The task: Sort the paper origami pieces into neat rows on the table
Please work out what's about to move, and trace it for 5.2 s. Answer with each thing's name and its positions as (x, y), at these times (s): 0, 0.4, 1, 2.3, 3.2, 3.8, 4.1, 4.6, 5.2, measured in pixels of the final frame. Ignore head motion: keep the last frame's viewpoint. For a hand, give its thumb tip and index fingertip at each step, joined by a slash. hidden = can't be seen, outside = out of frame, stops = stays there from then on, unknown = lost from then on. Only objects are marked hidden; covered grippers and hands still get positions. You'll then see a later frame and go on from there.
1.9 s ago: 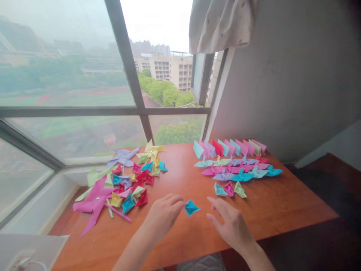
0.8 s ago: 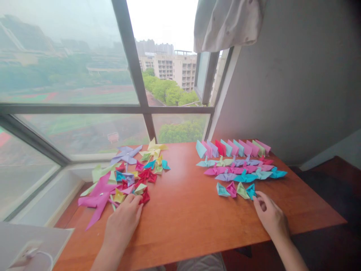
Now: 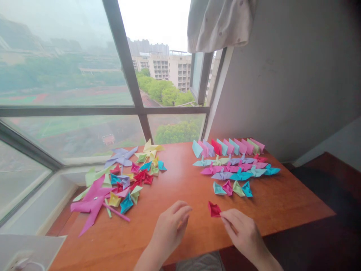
red paper boat: (214, 209) (257, 188) stops
light green paper boat: (135, 193) (135, 193) (135, 193) (191, 214) (267, 188) stops
red paper boat: (148, 179) (148, 179) (148, 179) (148, 179) (148, 179) (148, 179) (148, 179) (150, 177) (190, 200)
left hand: (184, 216)/(192, 214) (169, 212)/(174, 209) (151, 202)/(154, 198) (190, 209)/(193, 209) (225, 199)/(225, 196) (222, 202)/(224, 198) (173, 186)/(174, 181) (152, 184)/(153, 183) (190, 212)/(192, 213)
right hand: (228, 219)/(222, 216) (263, 196)/(262, 194) (249, 197)/(250, 192) (220, 219)/(216, 205) (271, 195)/(270, 193) (263, 189)/(265, 183) (259, 196)/(260, 191) (248, 197)/(247, 191) (225, 195)/(226, 194)

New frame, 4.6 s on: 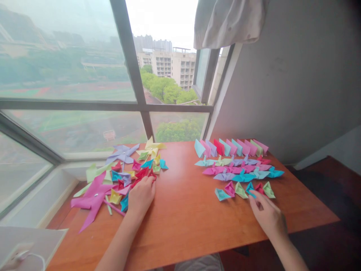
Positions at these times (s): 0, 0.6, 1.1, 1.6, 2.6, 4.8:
red paper boat: (151, 175) (191, 200) (216, 211) (283, 190) (278, 190) (278, 190)
left hand: (153, 182)/(154, 182) (191, 212)/(194, 213) (218, 222)/(220, 223) (166, 194)/(168, 190) (160, 182)/(161, 186) (152, 177)/(152, 170)
right hand: (250, 199)/(250, 193) (227, 195)/(227, 195) (220, 222)/(215, 214) (285, 199)/(286, 193) (262, 200)/(263, 190) unknown

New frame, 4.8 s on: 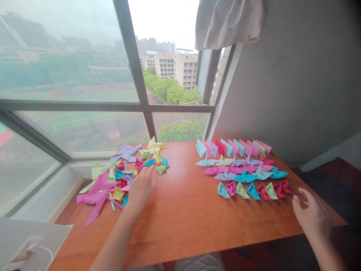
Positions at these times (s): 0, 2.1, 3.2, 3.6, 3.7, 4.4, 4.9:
light green paper boat: (161, 169) hidden (296, 188) stops
blue paper boat: (165, 163) (165, 163) (209, 214) (234, 206) (234, 204) stops
pink paper boat: (128, 187) (128, 187) (128, 187) (128, 187) (128, 187) (128, 187) (136, 181)
left hand: (154, 175)/(154, 169) (154, 189)/(156, 183) (204, 214)/(209, 207) (194, 211)/(195, 208) (182, 208)/(183, 204) (125, 189)/(124, 187) (129, 187)/(131, 180)

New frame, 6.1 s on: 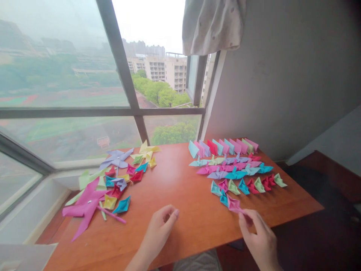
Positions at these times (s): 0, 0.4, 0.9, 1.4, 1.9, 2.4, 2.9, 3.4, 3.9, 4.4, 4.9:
blue paper boat: (122, 205) (122, 205) (123, 206) (130, 212) (205, 230) (246, 199) stops
red paper boat: (136, 176) (136, 176) (136, 176) (136, 176) (136, 176) (136, 176) (136, 176) (140, 176) (163, 189) (231, 210) (255, 200)
left hand: (179, 210)/(176, 223) (127, 214)/(126, 207) (118, 213)/(118, 204) (123, 212)/(125, 211) (193, 227)/(197, 222) (207, 201)/(207, 198) (217, 204)/(217, 202) (141, 182)/(140, 179) (155, 192)/(156, 195) (174, 214)/(177, 209) (101, 219)/(102, 210)
right hand: (240, 218)/(240, 214) (237, 207)/(239, 206) (242, 212)/(242, 208) (217, 223)/(213, 219) (218, 240)/(212, 238) (250, 208)/(249, 202) (248, 204)/(246, 198) (250, 209)/(251, 200) (225, 218)/(222, 207) (241, 222)/(238, 216) (260, 208)/(259, 202)

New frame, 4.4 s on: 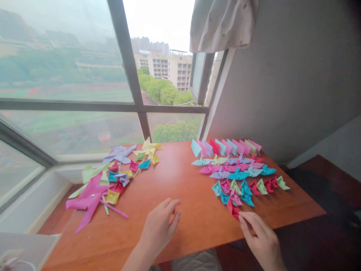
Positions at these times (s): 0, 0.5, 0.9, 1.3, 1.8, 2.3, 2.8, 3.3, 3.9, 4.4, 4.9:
red paper boat: (234, 210) (257, 201) stops
yellow paper boat: (112, 197) (112, 197) (112, 197) (112, 198) (105, 199) (208, 239) (267, 201) stops
blue paper boat: (145, 164) (145, 164) (145, 164) (145, 164) (145, 164) (145, 164) (145, 164) (145, 164) (145, 164) (145, 165) (194, 205)
left hand: (176, 211)/(179, 206) (104, 213)/(105, 204) (105, 206)/(100, 199) (111, 202)/(105, 199) (99, 210)/(98, 207) (195, 242)/(203, 243) (167, 221)/(175, 219) (157, 209)/(161, 205) (136, 171)/(135, 169) (139, 170)/(141, 171) (182, 203)/(186, 206)
right hand: (243, 222)/(240, 217) (261, 209)/(261, 203) (262, 206)/(262, 199) (263, 208)/(265, 200) (260, 208)/(262, 198) (215, 241)/(213, 243) (274, 210)/(275, 208) (268, 207)/(270, 206) (271, 206)/(271, 201) (260, 206)/(259, 199) (219, 213)/(216, 202)

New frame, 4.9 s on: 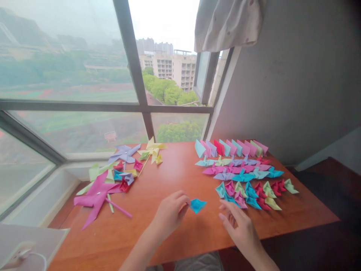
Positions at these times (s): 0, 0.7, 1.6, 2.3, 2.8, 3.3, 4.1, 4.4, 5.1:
blue paper boat: (197, 205) (287, 205) (283, 202) stops
lavender paper boat: (129, 178) (129, 178) (129, 178) (128, 179) (134, 176) (198, 212) (289, 199) (289, 199) (291, 201)
left hand: (185, 204)/(189, 207) (172, 209)/(176, 210) (146, 196)/(148, 193) (119, 175)/(123, 174) (128, 175)/(128, 174) (192, 209)/(191, 216) (171, 204)/(171, 203) (167, 202)/(167, 202) (123, 173)/(123, 176)
right hand: (223, 215)/(220, 204) (295, 215)/(297, 216) (295, 218)/(296, 213) (284, 212)/(284, 207) (242, 207)/(238, 202) (203, 217)/(200, 215) (294, 205)/(294, 205) (299, 207)/(301, 203) (246, 204)/(244, 199)

